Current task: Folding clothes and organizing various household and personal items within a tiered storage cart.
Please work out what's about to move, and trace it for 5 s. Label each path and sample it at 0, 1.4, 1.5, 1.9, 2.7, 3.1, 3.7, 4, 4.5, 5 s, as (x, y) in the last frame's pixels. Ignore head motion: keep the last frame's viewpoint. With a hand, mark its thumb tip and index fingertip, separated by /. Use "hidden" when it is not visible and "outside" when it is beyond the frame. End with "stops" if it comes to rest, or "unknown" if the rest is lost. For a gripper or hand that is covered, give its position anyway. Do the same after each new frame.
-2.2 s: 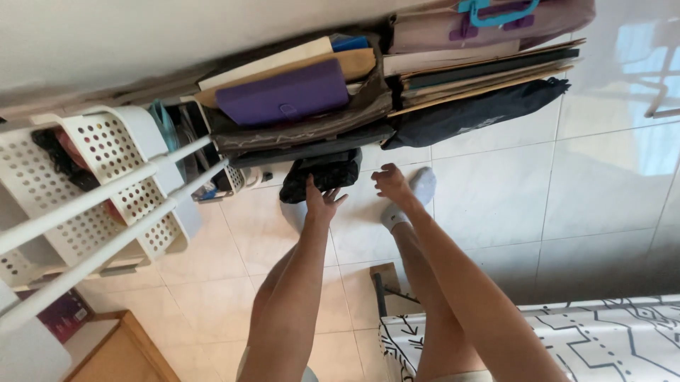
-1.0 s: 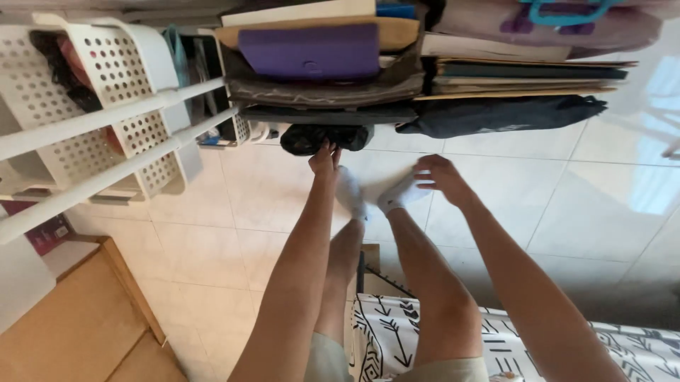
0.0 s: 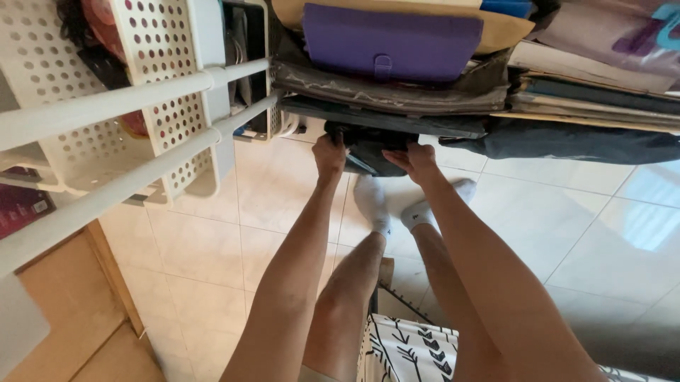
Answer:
plastic case with blue handle: (616, 37) (616, 37) (616, 37) (614, 43) (643, 39) (666, 33) (665, 47) stops
stack of folders and envelopes: (595, 103) (595, 103) (595, 103) (595, 103) (595, 103) (595, 103) (619, 100) (641, 95) (647, 121) (647, 121)
dark drawstring bag: (574, 143) (574, 143) (574, 143) (574, 143) (574, 143) (574, 143) (574, 143) (574, 143) (574, 143) (557, 135)
left hand: (340, 131)/(338, 141) (474, 148)/(467, 146) (505, 127)/(499, 118) (612, 35)/(580, 1) (612, 64)/(583, 30) (568, 56)/(544, 28) (578, 105)/(561, 73) (586, 100)/(570, 68) (535, 138)/(525, 140) (487, 136)/(484, 132)
right hand: (411, 138)/(398, 144) (657, 132)/(620, 131) outside/(678, 123) outside outside outside outside outside outside/(648, 137) outside/(671, 157)

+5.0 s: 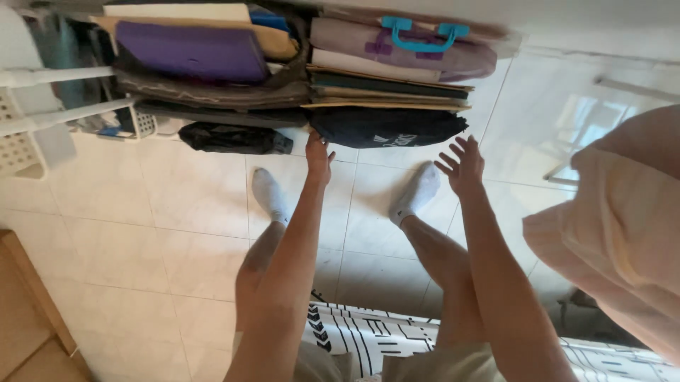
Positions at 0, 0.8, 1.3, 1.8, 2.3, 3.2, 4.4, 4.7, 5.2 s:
dark drawstring bag: (387, 126) (327, 154) stops

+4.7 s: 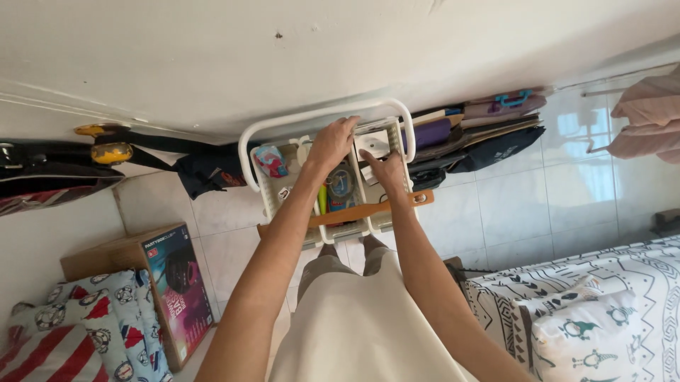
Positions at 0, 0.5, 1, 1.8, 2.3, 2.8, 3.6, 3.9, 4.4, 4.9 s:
wooden back scratcher: (348, 213) (348, 213) (348, 213) (350, 213) (347, 210) (335, 171) (319, 120) (326, 117) stops
left hand: (353, 133)/(358, 120) (355, 130)/(356, 119) (353, 131)/(354, 119) (369, 183)/(365, 156) (351, 192)/(345, 189) (251, 180)/(251, 179) (232, 138)/(224, 132) (235, 134)/(232, 130) (232, 134)/(232, 131) (255, 164)/(240, 149)
right hand: (361, 152)/(381, 154) (372, 159)/(374, 164) (371, 163)/(376, 163) (393, 215)/(386, 199) (399, 208)/(397, 194) (405, 170)/(406, 153) (368, 121)/(367, 104) (385, 108)/(395, 93) (418, 98)/(421, 91) (411, 141)/(409, 139)

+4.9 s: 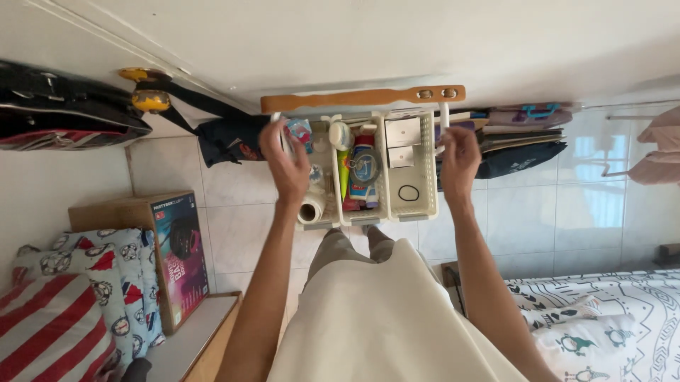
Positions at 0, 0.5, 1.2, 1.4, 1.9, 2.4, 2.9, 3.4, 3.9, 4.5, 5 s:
white bottle with blue label and red cap: (362, 170) (362, 170) (358, 172) (365, 183) (422, 204) (404, 184) stops
white bottle with blue label: (340, 135) (340, 135) (340, 135) (340, 135) (342, 138) (354, 147) (373, 159) (363, 159) (378, 192) (420, 204) (406, 193)
left hand: (291, 137)/(279, 120) (336, 188)/(331, 176) (333, 182)/(326, 168) (331, 181)/(323, 159) (328, 146)/(342, 122) (352, 162)/(353, 144) (366, 185)/(365, 141) (367, 181)/(370, 156) (392, 206)/(368, 152) (393, 219)/(388, 175) (404, 209)/(397, 174)
right hand: (448, 136)/(446, 133) (372, 191)/(375, 195) (348, 193)/(361, 197) (361, 193)/(375, 201) (429, 209)/(442, 198) (407, 195)/(408, 178) (407, 191)/(406, 173) (408, 194)/(407, 174) (422, 217)/(415, 179) (425, 224)/(423, 206) (411, 211)/(410, 194)

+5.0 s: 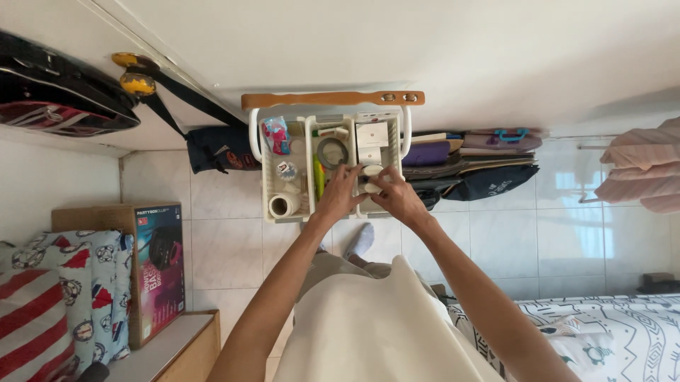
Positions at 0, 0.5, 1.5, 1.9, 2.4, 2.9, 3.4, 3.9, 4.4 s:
left hand: (368, 197)/(361, 163) (368, 195)/(360, 163) (350, 197)/(341, 167) (294, 183)/(296, 167) (317, 196)/(313, 183) (320, 200)/(320, 194) (325, 197)/(324, 194) (311, 176)/(304, 173) (351, 194)/(345, 186)
right hand: (373, 197)/(371, 181) (393, 194)/(397, 182) (370, 210)/(375, 205) (365, 211)/(372, 206) (372, 208)/(374, 206) (367, 209)/(375, 202) (363, 210)/(369, 206) (330, 199)/(333, 189) (352, 198)/(352, 186)

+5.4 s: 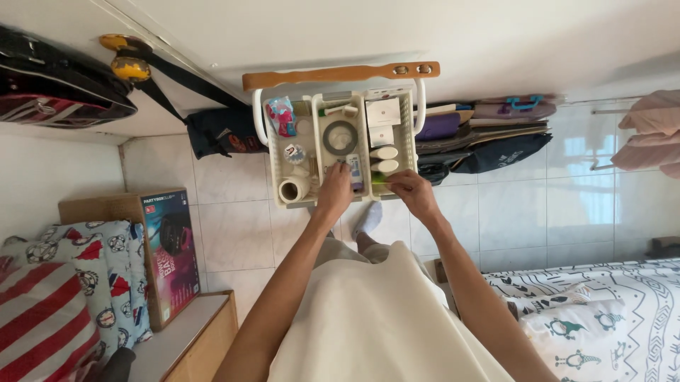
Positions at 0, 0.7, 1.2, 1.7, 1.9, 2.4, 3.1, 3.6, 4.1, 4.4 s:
white bottle with purple cap: (356, 173) (355, 163) (346, 169) (405, 155) (435, 161) (409, 181) (404, 186) stops
small pink bottle: (335, 176) (335, 176) (335, 176) (335, 176) (335, 176) (335, 176) hidden hidden (363, 166) (390, 170)
left hand: (349, 185)/(349, 172) (363, 178)/(343, 162) (354, 169)/(344, 171) (415, 161)/(397, 146) (403, 167)/(389, 153) (350, 206)/(339, 199) (342, 179)/(345, 163) (343, 181)/(343, 162) (348, 177)/(346, 168) (383, 185)/(380, 179)
right hand: (391, 187)/(389, 180) (409, 186)/(410, 171) (416, 170)/(416, 157) (404, 170)/(401, 139) (426, 168)/(432, 145) (408, 190)/(403, 176) (403, 190)/(402, 178) (430, 186)/(428, 181) (401, 183)/(403, 170) (394, 165)/(392, 159)

